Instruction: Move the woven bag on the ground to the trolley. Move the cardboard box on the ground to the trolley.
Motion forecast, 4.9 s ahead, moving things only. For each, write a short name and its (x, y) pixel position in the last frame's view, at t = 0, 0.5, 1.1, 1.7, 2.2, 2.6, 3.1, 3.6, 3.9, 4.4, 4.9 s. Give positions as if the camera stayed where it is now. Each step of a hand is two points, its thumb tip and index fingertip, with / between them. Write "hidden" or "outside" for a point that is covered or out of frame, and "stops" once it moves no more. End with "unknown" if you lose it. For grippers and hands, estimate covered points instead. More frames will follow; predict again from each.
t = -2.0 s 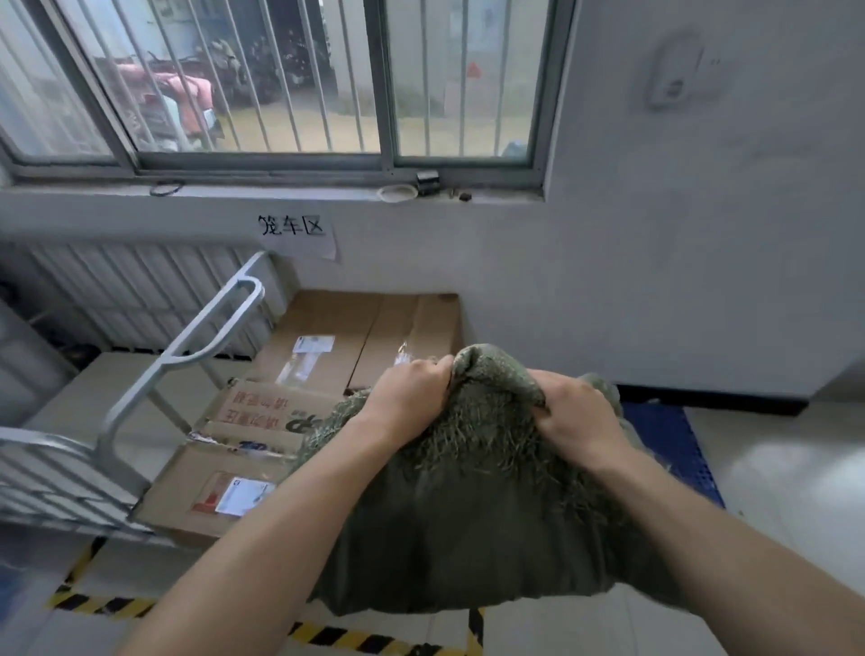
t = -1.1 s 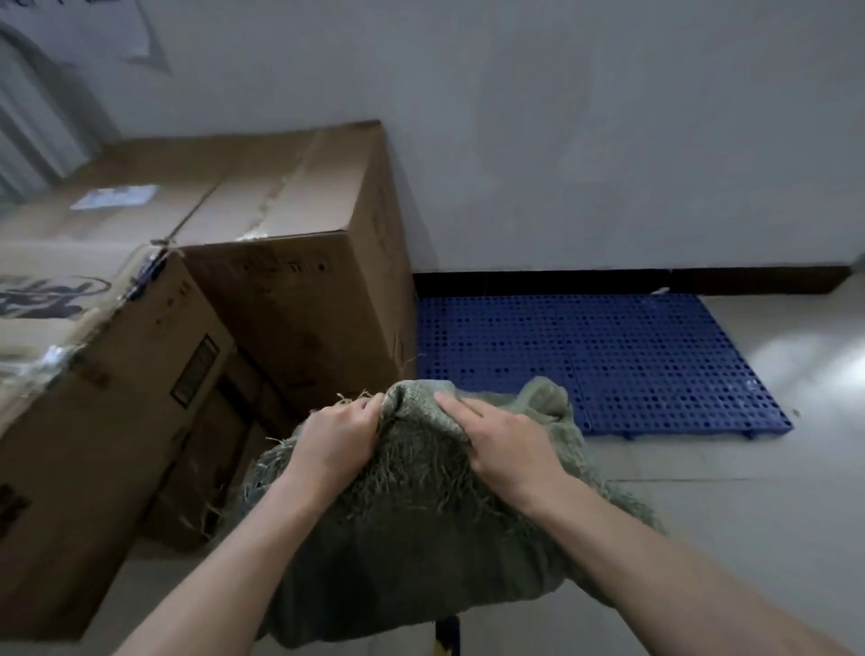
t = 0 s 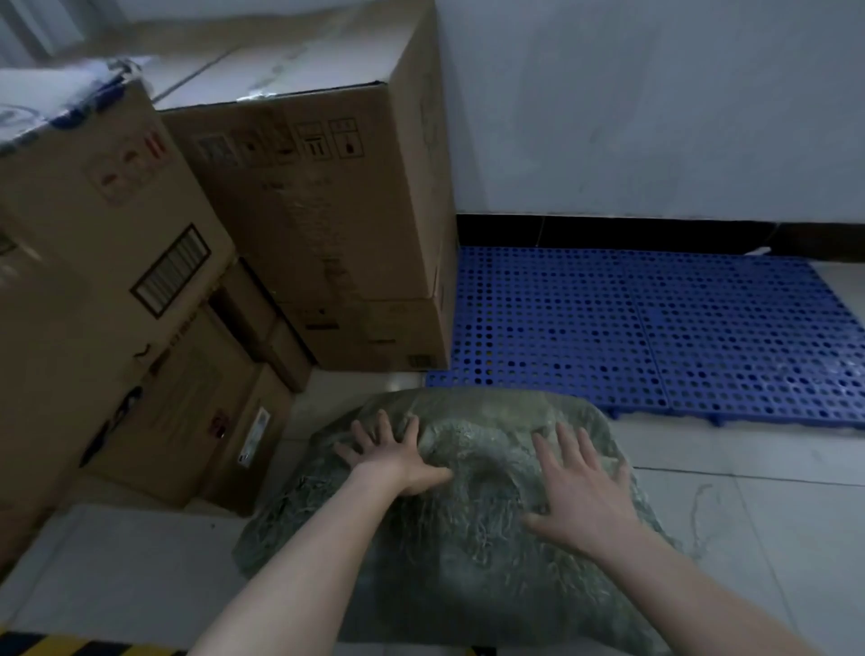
left hand: (449, 474)/(409, 415) (438, 185)/(420, 201) unknown
right hand: (517, 510)/(539, 425) (677, 349)/(648, 266) unknown

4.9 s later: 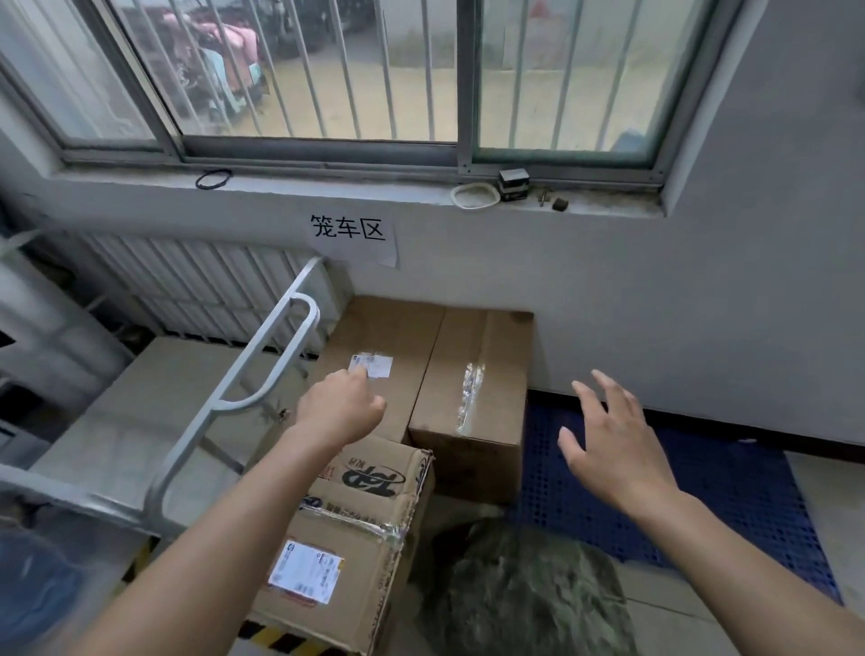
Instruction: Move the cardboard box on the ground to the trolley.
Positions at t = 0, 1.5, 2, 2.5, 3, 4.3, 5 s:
left hand: (373, 389)/(362, 377) (190, 488)/(197, 478) (244, 511)/(241, 499) (263, 491)/(245, 466) (267, 493)/(247, 457) outside outside
right hand: (563, 423)/(578, 377) (309, 557)/(342, 512) (374, 589)/(397, 550) (379, 536)/(397, 508) (375, 532)/(419, 497) (154, 374)/(255, 323) outside/(58, 339)

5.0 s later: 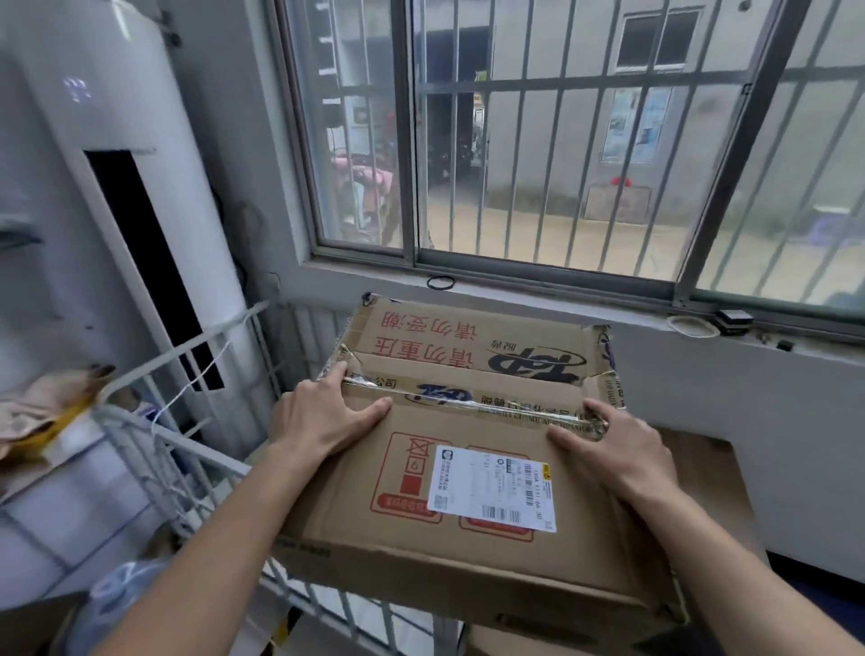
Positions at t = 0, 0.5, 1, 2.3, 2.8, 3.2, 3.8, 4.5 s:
left hand: (389, 393)/(342, 357) (337, 365)/(298, 333) (357, 316)/(333, 301) (348, 409)/(337, 396) (365, 464)/(355, 443) (369, 494)/(358, 468) (381, 524)/(367, 499) (377, 534)/(362, 515)
right hand: (547, 423)/(581, 396) (474, 389)/(507, 369) (455, 338)/(485, 332) (417, 446)/(443, 440) (427, 497)/(452, 491) (435, 524)/(451, 519) (446, 545)/(461, 539) (450, 565)/(464, 569)

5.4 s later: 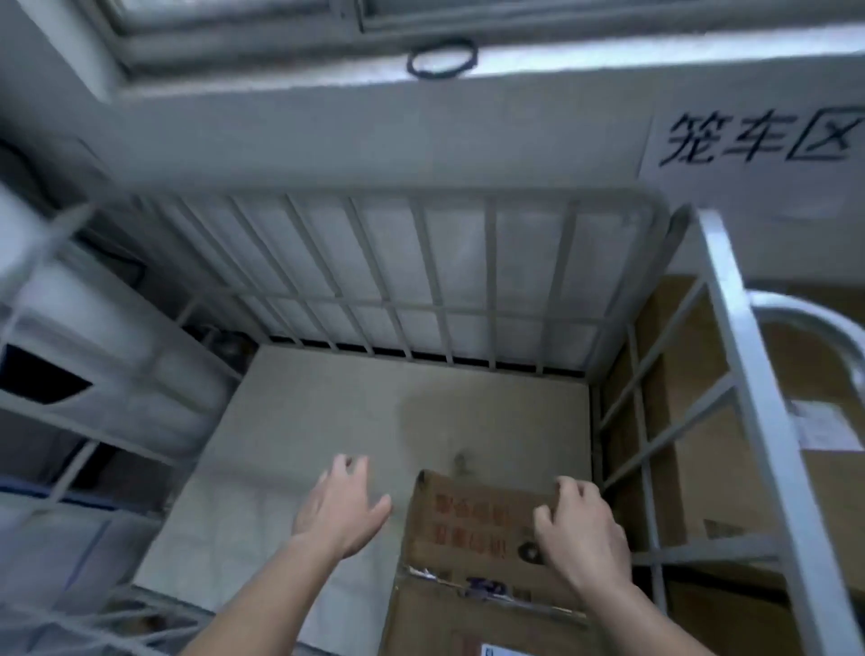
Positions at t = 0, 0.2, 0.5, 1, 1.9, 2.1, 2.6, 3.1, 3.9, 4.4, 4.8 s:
left hand: (389, 492)/(366, 461) (340, 446)/(316, 410) (163, 302)/(150, 280) unknown
right hand: (543, 499)/(558, 477) (560, 430)/(571, 400) (634, 240)/(643, 215) unknown

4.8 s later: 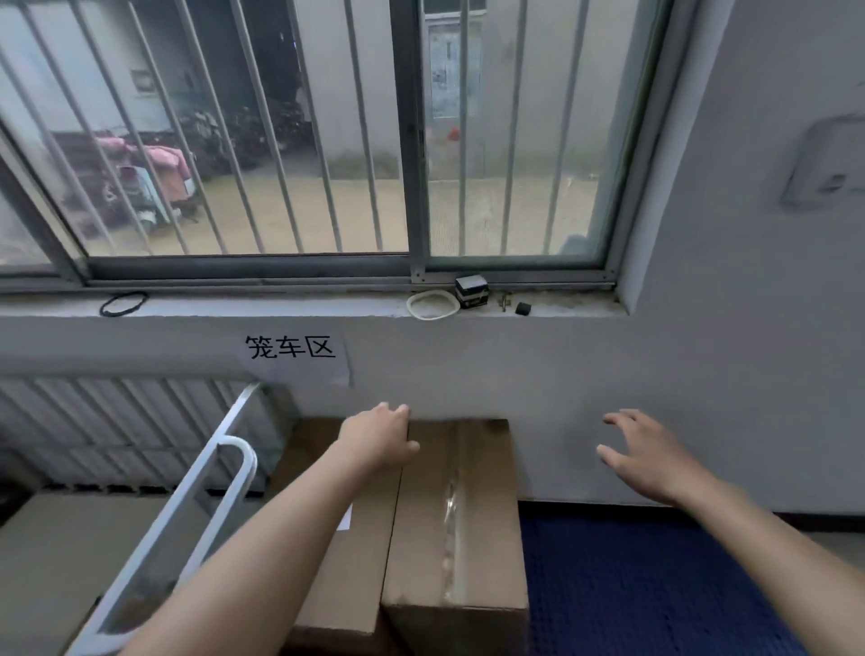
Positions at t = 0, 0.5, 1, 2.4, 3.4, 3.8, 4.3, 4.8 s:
plain cardboard box with clear tape: (457, 527) (457, 527) (459, 534) (489, 528) (340, 322) (95, 347) outside outside
left hand: (414, 440)/(402, 418) (414, 525)/(401, 514) (431, 527)/(419, 506) (475, 518)/(441, 480) (274, 293)/(220, 229) outside outside outside
right hand: (599, 447)/(604, 419) (522, 511)/(529, 480) (482, 521)/(499, 497) (509, 520)/(530, 485) (355, 282)/(416, 224) (40, 316)/(186, 243) outside/(77, 282) outside/(43, 285)

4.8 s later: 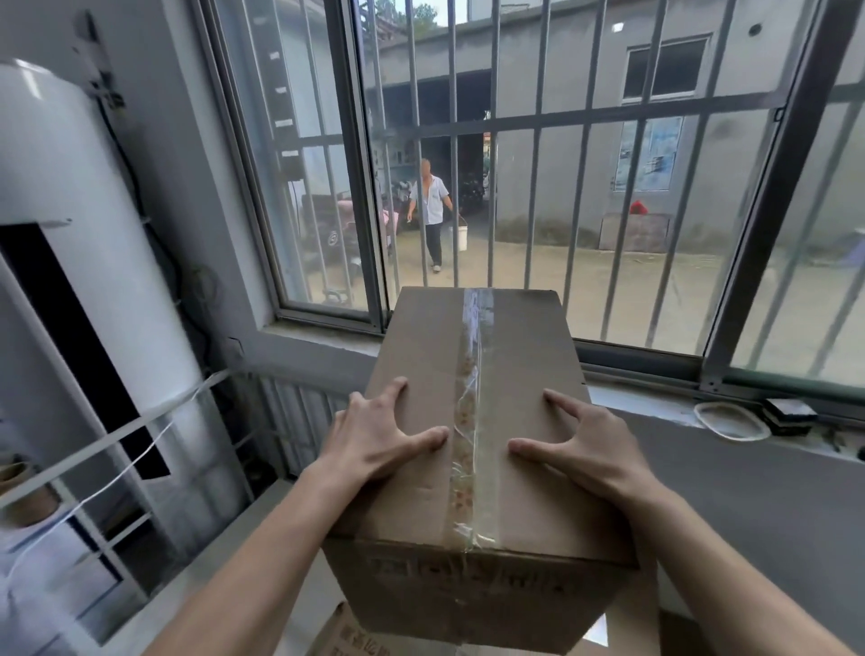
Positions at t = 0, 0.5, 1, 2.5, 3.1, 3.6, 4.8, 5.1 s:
plain cardboard box with clear tape: (476, 453) (378, 409) (344, 405) (386, 500) (395, 537) (382, 539) (398, 535) (403, 533)
left hand: (447, 427)/(401, 375) (355, 392)/(333, 350) (320, 394)/(312, 350) (359, 496)/(364, 475) (370, 536)/(368, 509) (377, 512)/(358, 488) (418, 509)/(410, 483) (420, 504)/(413, 481)
right hand: (509, 443)/(542, 385) (397, 406)/(449, 363) (353, 408)/(414, 369) (392, 522)/(440, 509) (402, 552)/(449, 541) (389, 544)/(427, 555) (338, 599)/(373, 546) (369, 602)/(377, 544)

